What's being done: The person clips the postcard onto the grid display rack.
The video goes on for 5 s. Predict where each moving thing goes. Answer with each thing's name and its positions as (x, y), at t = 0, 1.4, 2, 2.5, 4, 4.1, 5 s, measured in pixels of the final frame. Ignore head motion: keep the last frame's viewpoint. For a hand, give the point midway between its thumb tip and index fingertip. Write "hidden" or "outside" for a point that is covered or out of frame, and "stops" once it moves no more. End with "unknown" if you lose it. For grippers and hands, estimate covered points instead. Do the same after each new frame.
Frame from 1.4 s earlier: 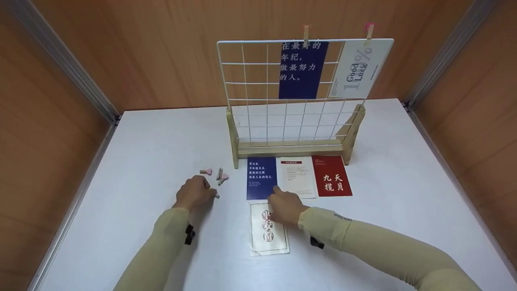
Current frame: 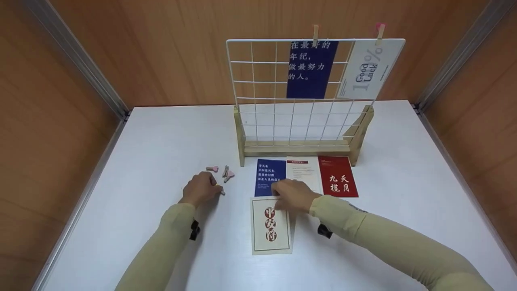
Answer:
cream postcard with red seal characters: (271, 225) (268, 194) (265, 169) (264, 153) (261, 91) (261, 90) (256, 69)
right hand: (271, 203) (274, 178) (274, 154) (274, 139) (272, 78) (272, 76) (266, 48)

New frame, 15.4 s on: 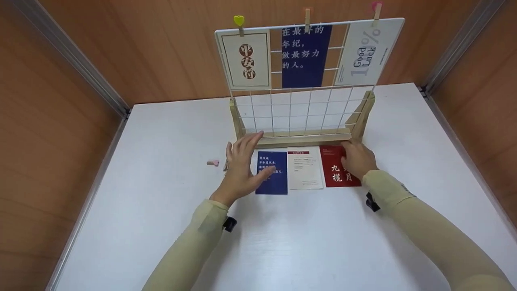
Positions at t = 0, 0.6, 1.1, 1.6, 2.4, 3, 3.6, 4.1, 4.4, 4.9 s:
left hand: (266, 150) (248, 155) (230, 156) (228, 159) (225, 161) (224, 164) (229, 167) stops
right hand: (338, 151) (338, 155) (339, 157) stops

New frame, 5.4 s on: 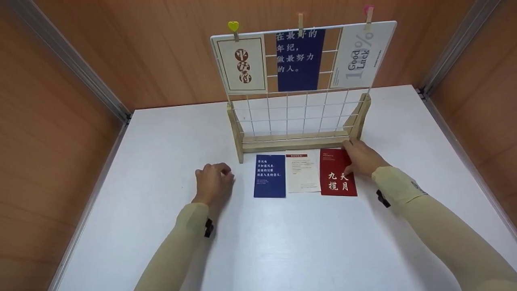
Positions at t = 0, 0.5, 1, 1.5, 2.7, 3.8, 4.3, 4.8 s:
red postcard with white characters: (338, 172) (339, 172) (341, 170) (342, 164) (342, 144) (341, 116) stops
right hand: (339, 161) (343, 156) (347, 154) (349, 149) (353, 136) (353, 104) stops

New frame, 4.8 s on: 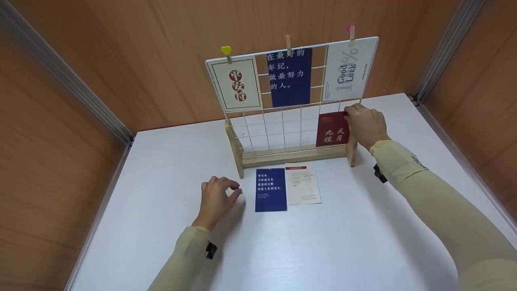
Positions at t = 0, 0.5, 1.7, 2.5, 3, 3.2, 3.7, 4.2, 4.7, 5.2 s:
wooden clip with pale pink heart: (238, 190) (243, 188) (284, 142) (322, 122) hidden hidden hidden hidden (338, 110) (337, 111)
left hand: (237, 188) (241, 187) (282, 140) (320, 119) (330, 114) (331, 114) (335, 112) (335, 110) (335, 111) (331, 113)

